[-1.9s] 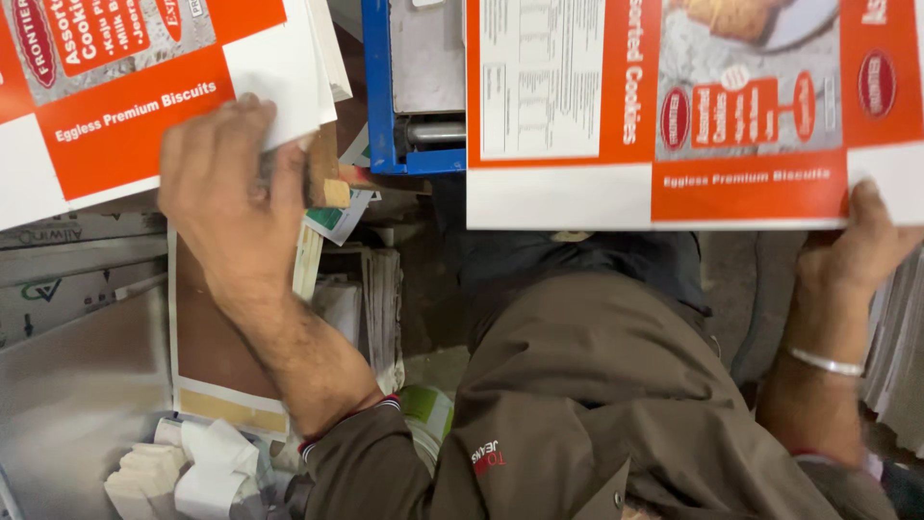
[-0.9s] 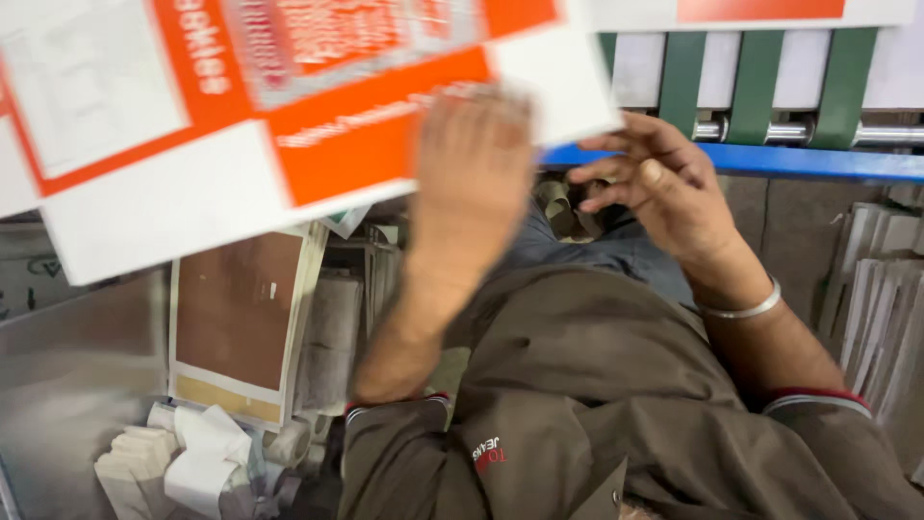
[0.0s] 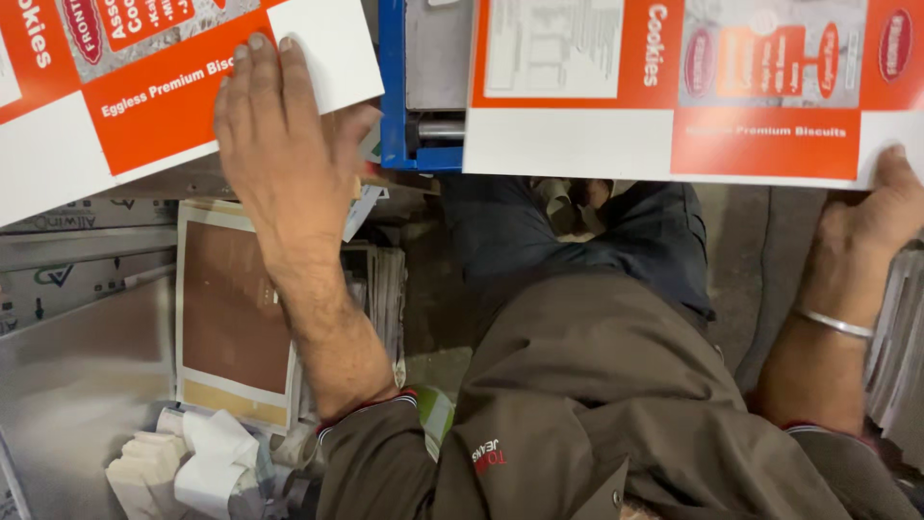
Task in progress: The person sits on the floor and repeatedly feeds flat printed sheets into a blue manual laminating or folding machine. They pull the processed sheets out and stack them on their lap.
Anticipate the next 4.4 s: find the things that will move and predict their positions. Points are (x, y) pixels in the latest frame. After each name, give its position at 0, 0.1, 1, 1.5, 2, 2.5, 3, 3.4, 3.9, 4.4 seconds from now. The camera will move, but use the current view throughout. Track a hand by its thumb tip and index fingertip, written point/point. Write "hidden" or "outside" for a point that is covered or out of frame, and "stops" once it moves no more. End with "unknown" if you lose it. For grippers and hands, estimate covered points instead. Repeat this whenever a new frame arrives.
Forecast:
orange and white printed cookie box sheet: (700, 75) (707, 86) (707, 56) (707, 40) hidden hidden hidden hidden hidden hidden
orange and white printed cookie box sheet: (144, 84) (148, 77) (140, 92) (196, 166) (561, 161) (697, 92) (711, 88) (739, 42) outside outside
orange and white printed cookie box sheet: hidden hidden hidden hidden (41, 139) (48, 76) (54, 17) outside outside (351, 54)
left hand: (354, 112)/(286, 53) (314, 103)/(286, 55) (319, 122)/(297, 72) (434, 146)/(423, 87) (398, 159)/(329, 81) unknown
right hand: (895, 146)/(892, 115) (894, 172)/(894, 141) (875, 80)/(865, 54) (683, 151)/(648, 127) (837, 94)/(824, 52) (869, 173)/(857, 145) (868, 211)/(869, 176) (810, 136)/(811, 117) (705, 175)/(684, 165) (609, 188)/(588, 147)

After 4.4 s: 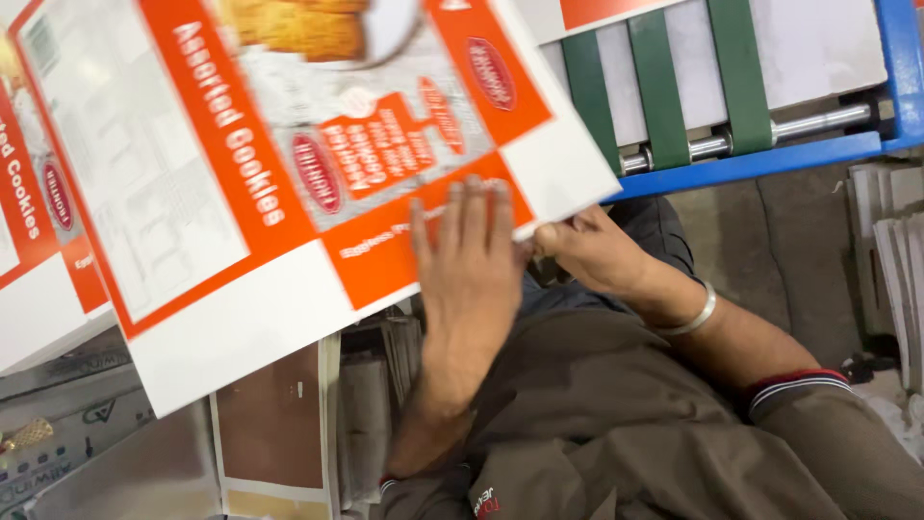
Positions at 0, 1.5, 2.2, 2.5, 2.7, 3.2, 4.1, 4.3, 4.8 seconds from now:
orange and white printed cookie box sheet: (296, 166) (616, 78) (587, 50) hidden hidden hidden hidden hidden hidden
orange and white printed cookie box sheet: (36, 231) (97, 192) (67, 199) (236, 211) (286, 208) (615, 104) (573, 89) (554, 73) (554, 73)
orange and white printed cookie box sheet: hidden hidden (38, 232) (38, 232) (38, 232) (105, 202) (117, 194) (116, 189) (301, 197)
left hand: (505, 244)/(482, 192) (247, 237)/(223, 215) (139, 235)/(123, 211) (516, 237)/(494, 182) (496, 266)/(449, 202) (245, 227)/(210, 198) (260, 229)/(226, 208) (223, 243)/(192, 219) (514, 235)/(491, 179)
right hand: (550, 215)/(525, 183) (772, 89)/(779, 82) (643, 167)/(621, 157) (561, 219)/(534, 194) (628, 161)/(616, 138) (807, 143)/(837, 98) (700, 131)/(680, 129) (658, 162)/(638, 158) (562, 205)/(534, 166)

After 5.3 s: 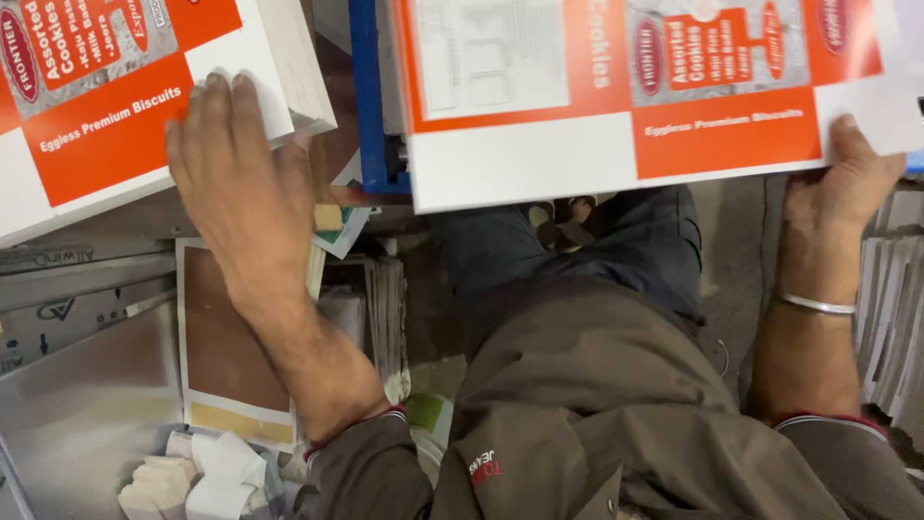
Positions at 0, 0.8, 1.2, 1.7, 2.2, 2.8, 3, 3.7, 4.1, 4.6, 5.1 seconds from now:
orange and white printed cookie box sheet: (650, 87) (676, 85) (663, 57) (693, 17) hidden hidden hidden hidden hidden hidden hidden
orange and white printed cookie box sheet: (115, 90) (118, 78) (112, 81) (237, 104) (526, 109) (675, 100) (656, 107) (650, 51) (650, 51) hidden hidden
orange and white printed cookie box sheet: hidden hidden hidden hidden (90, 84) (111, 69) (112, 65) (82, 78) (284, 131) (523, 127) (655, 99)
left hand: (297, 150)/(249, 99) (260, 139)/(247, 116) (264, 149)/(231, 110) (429, 160)/(410, 94) (402, 183)/(348, 114) (250, 123)/(238, 95) (248, 125)/(236, 94) (185, 135)/(165, 82) (507, 187)/(495, 138) (620, 511)/(677, 513) outside
right hand: (840, 119)/(875, 77) (836, 143)/(861, 107) (724, 142)/(706, 134) (620, 168)/(588, 137) (797, 103)/(808, 59) (845, 193)/(871, 154) (835, 200)/(860, 166) (718, 134)/(698, 127) (607, 200)/(566, 144) (791, 102)/(807, 48) (847, 183)/(828, 157)

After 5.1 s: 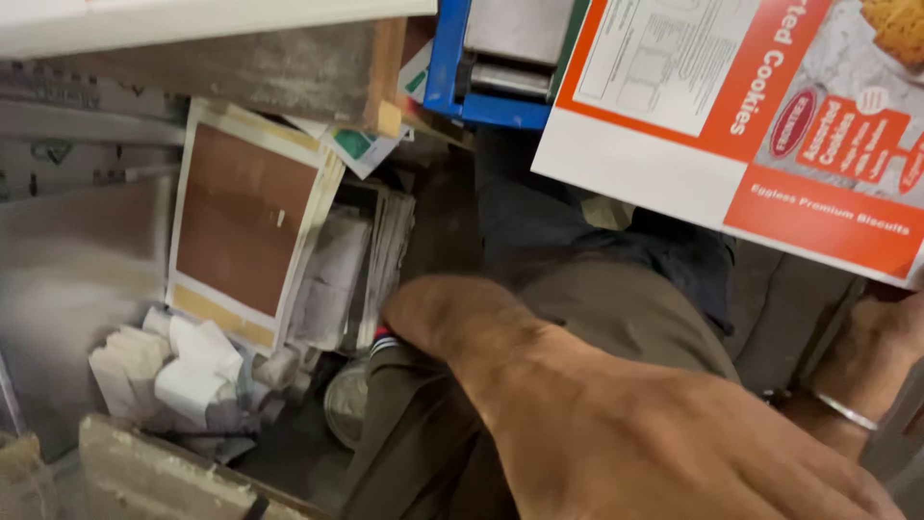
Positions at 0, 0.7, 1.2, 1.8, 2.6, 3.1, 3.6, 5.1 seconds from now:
orange and white printed cookie box sheet: (758, 116) (784, 102) (816, 50) outside hidden hidden hidden hidden
orange and white printed cookie box sheet: (130, 14) (130, 14) outside outside outside (824, 86) (847, 21) hidden
orange and white printed cookie box sheet: hidden hidden hidden hidden outside outside outside (815, 82)
left hand: outside (345, 34)/outside (371, 33)/outside (368, 61)/(344, 13) (589, 173)/(585, 79) (350, 15)/outside (358, 20)/outside (431, 70)/outside
right hand: outside/(917, 222) outside (915, 139)/(900, 118) (886, 51)/(858, 43) (873, 93)/(898, 45) outside outside outside

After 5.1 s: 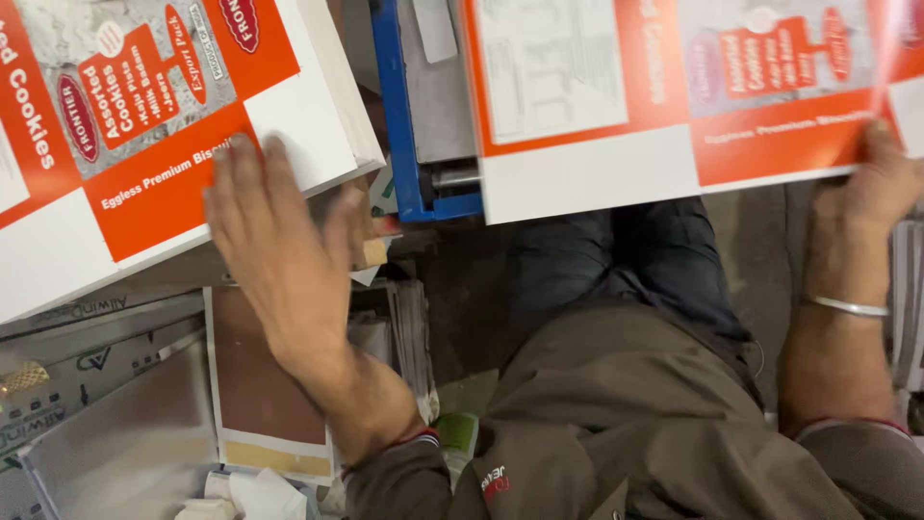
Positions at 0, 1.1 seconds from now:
orange and white printed cookie box sheet: (693, 90) (662, 56)
orange and white printed cookie box sheet: (137, 123) (154, 76)
left hand: (353, 199)/(281, 144) (301, 170)/(278, 142)
right hand: (866, 116)/(882, 81) (710, 152)/(695, 142)

